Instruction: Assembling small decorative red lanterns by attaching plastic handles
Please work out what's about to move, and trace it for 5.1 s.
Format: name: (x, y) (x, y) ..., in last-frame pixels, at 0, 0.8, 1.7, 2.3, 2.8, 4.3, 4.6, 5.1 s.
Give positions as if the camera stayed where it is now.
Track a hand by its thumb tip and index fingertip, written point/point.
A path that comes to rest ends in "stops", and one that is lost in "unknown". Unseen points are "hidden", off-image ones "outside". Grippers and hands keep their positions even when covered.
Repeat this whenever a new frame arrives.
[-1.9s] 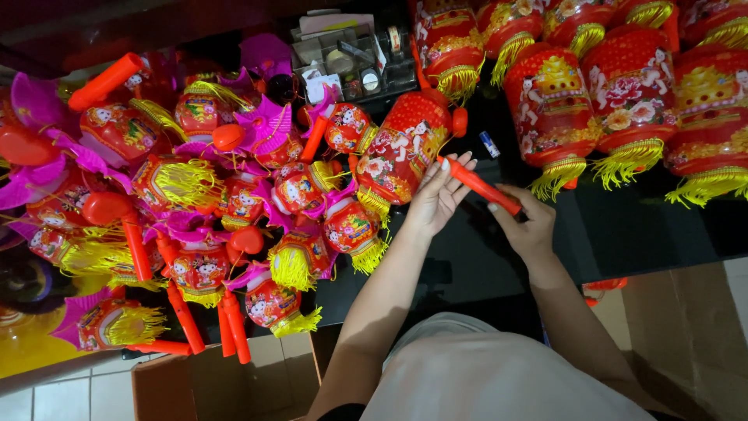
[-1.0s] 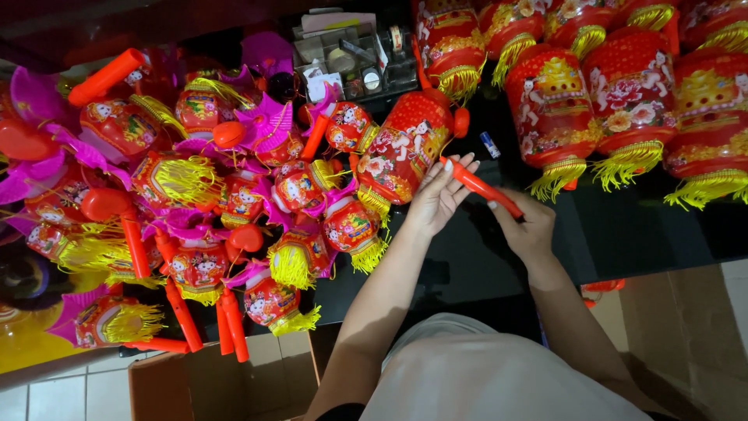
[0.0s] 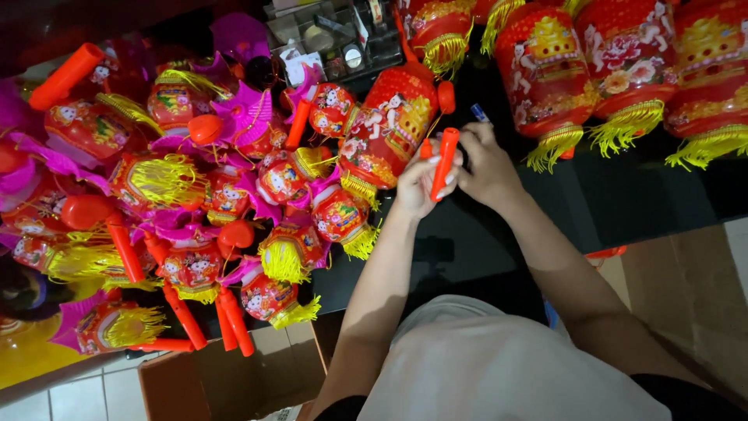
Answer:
red plastic tube handle: (444, 164) (448, 162) (458, 172) (460, 176) (459, 176) (460, 162) stops
blue and white battery: (480, 115) (480, 115) (480, 115) (480, 115) (480, 115) (477, 111) (483, 117) (494, 129)
blue and white battery: hidden (472, 146) (496, 132) (491, 137) (490, 138) hidden hidden hidden
left hand: (439, 156)/(439, 152) (444, 150)/(446, 149) (469, 164)/(454, 162) (476, 167)/(460, 164) (476, 167)/(460, 165) (470, 162)/(454, 163) stops
right hand: (454, 162)/(452, 141) (465, 157)/(471, 122) (488, 133)/(504, 114) (491, 137)/(505, 122) (496, 133)/(499, 111) (477, 149)/(473, 110) (475, 154)/(476, 140) (500, 132)/(499, 124)

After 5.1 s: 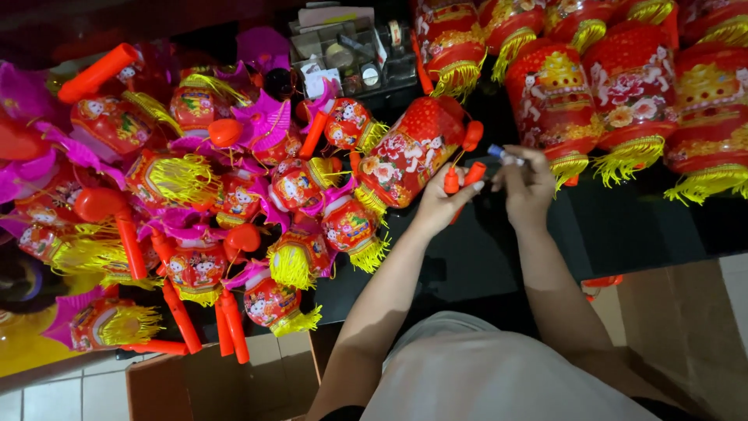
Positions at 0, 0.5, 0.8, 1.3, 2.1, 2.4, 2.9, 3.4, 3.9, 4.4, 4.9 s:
red plastic tube handle: (470, 184) (474, 181) (476, 183) (478, 184) (470, 181) (485, 187) (488, 200) (483, 200) (485, 203) (483, 197) (486, 210)
blue and white battery: (503, 154) (497, 163) (498, 164) (502, 169) (474, 158) hidden hidden hidden hidden hidden hidden
left hand: (476, 186)/(460, 185) (478, 191)/(460, 189) (484, 194)/(465, 191) (488, 197)/(465, 194) (480, 179)/(460, 188) (467, 165)/(473, 167) (471, 172)/(470, 168) (473, 173)/(475, 159) (473, 178)/(478, 160) (478, 181)/(482, 162) (474, 182)/(478, 166)
right hand: (507, 158)/(508, 150) (510, 160)/(507, 145) (507, 157)/(522, 148) (508, 157)/(516, 155) (475, 188)/(485, 162) (482, 202)/(490, 173) (479, 206)/(490, 191) (493, 200)/(483, 192) (489, 198)/(481, 197) (486, 202)/(482, 195) (491, 199)/(476, 202)

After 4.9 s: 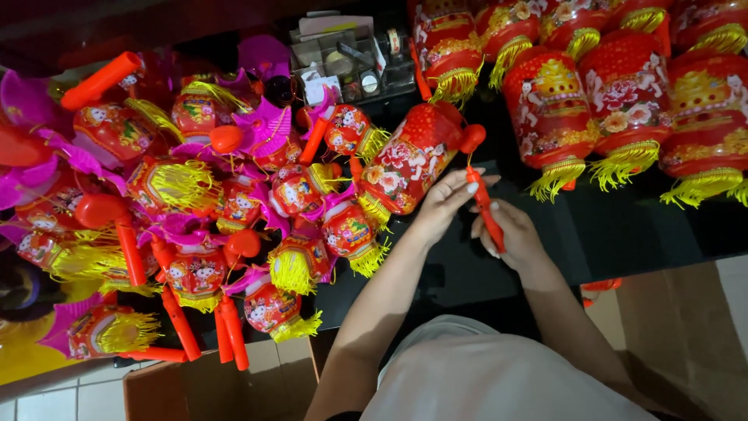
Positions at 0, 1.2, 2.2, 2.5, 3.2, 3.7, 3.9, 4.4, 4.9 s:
red cylindrical lantern with yellow tassel: (411, 158) (411, 158) (411, 158) (411, 158) (411, 158) (411, 158) (430, 153) (466, 211) (456, 221)
red plastic tube handle: (487, 215) (481, 205) (484, 215) (488, 215) (486, 213) (493, 215) (494, 215) (507, 223) (494, 229)
left hand: (476, 186)/(480, 171) (479, 185)/(479, 169) (480, 189)/(477, 177) (483, 190)/(489, 176) (485, 189)/(486, 179) (465, 190)/(442, 147) (445, 188)/(410, 126) (457, 204)/(446, 180) (439, 221)/(434, 196)
right hand: (493, 204)/(477, 207) (477, 208)/(483, 198) (487, 206)/(477, 205) (493, 200)/(477, 207) (488, 199)/(476, 211) (494, 203)/(484, 208) (492, 204)/(485, 201) (510, 204)/(499, 201) (491, 211)/(480, 201)

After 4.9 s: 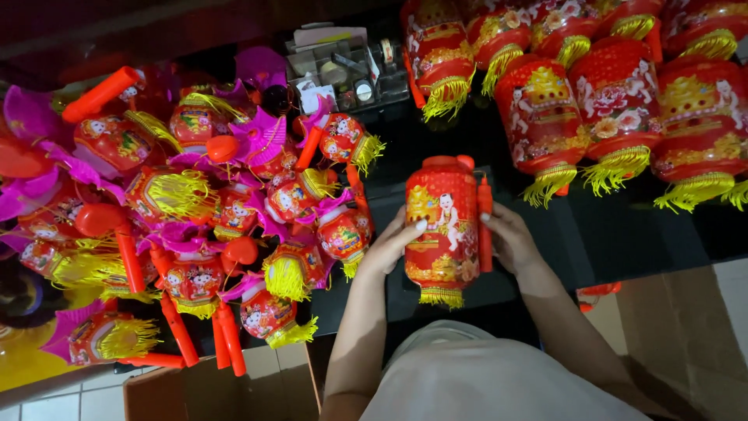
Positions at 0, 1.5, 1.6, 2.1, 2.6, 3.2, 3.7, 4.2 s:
red cylindrical lantern with yellow tassel: (443, 225) (441, 249) (438, 240) (421, 208) (437, 222) (443, 238) (439, 208) (391, 163)
red plastic tube handle: (485, 232) (519, 269) (501, 227) (489, 216) (491, 212) (504, 235) (487, 205) (485, 201)
left hand: (428, 225)/(425, 200) (433, 297)/(417, 211) (428, 288)/(426, 214) (381, 211)/(415, 195) (431, 277)/(420, 195) (438, 266)/(421, 223) (451, 213)/(388, 185) (504, 279)/(501, 243)
right hand: (482, 214)/(471, 204) (499, 253)/(495, 228) (493, 245)/(492, 230) (494, 188)/(467, 202) (492, 215)/(486, 194) (491, 244)/(487, 209) (488, 181)/(478, 191) (486, 185)/(476, 190)

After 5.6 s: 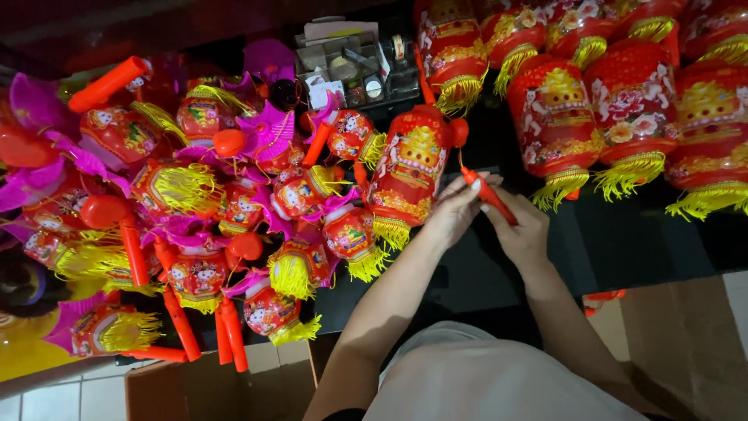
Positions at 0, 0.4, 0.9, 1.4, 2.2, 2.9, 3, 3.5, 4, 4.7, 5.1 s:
red plastic tube handle: (494, 202) (492, 201) (495, 203) (493, 200) (497, 199) (494, 201) (493, 202) (490, 211) (466, 221) (463, 199) (534, 173)
left hand: (481, 181)/(488, 168) (470, 177)/(480, 166) (466, 173)/(479, 166) (464, 172)/(478, 165) (466, 173)/(477, 166) (464, 174)/(476, 169) (464, 174)/(477, 170) (464, 166)/(476, 169) (460, 170)/(475, 173) (467, 173)/(478, 186) (469, 174)/(483, 183)
right hand: (488, 203)/(491, 188) (491, 210)/(497, 211) (496, 207)/(501, 222) (495, 207)/(503, 218) (501, 204)/(510, 208) (494, 210)/(504, 200) (493, 212)/(504, 202) (488, 219)/(496, 214) (456, 229)/(453, 213) (458, 193)/(459, 186) (508, 169)/(506, 168)

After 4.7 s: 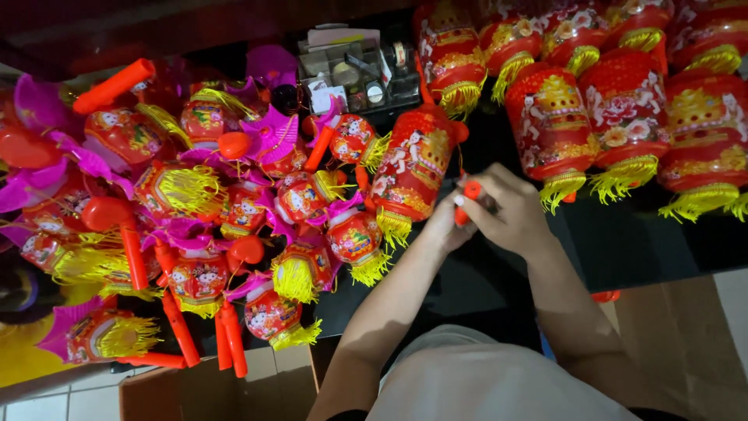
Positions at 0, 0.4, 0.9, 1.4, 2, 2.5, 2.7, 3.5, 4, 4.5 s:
red plastic tube handle: (467, 199) (536, 173) (472, 209) (487, 180) (507, 205) (494, 211) (491, 211) (491, 212) (490, 206) (488, 200)
blue and white battery: hidden (462, 221) (475, 193) (488, 166) (493, 156) stops
blue and white battery: hidden (465, 201) (470, 195) (479, 190) (491, 184) (491, 184) (491, 184) hidden hidden hidden
left hand: (467, 175)/(479, 188) (469, 176)/(483, 185) (464, 178)/(477, 179) (455, 172)/(477, 168) (474, 181)/(479, 172) (473, 177)/(478, 171) (473, 176)/(479, 173) (476, 179)/(482, 171) stops
right hand: (462, 194)/(464, 187) (511, 169)/(508, 168) (467, 213)/(473, 186) (486, 186)/(497, 159) (499, 199)/(504, 180) (496, 226)/(503, 220) (496, 224)/(497, 218) (483, 226)/(502, 221) (489, 220)/(490, 221) (498, 217)/(497, 219)

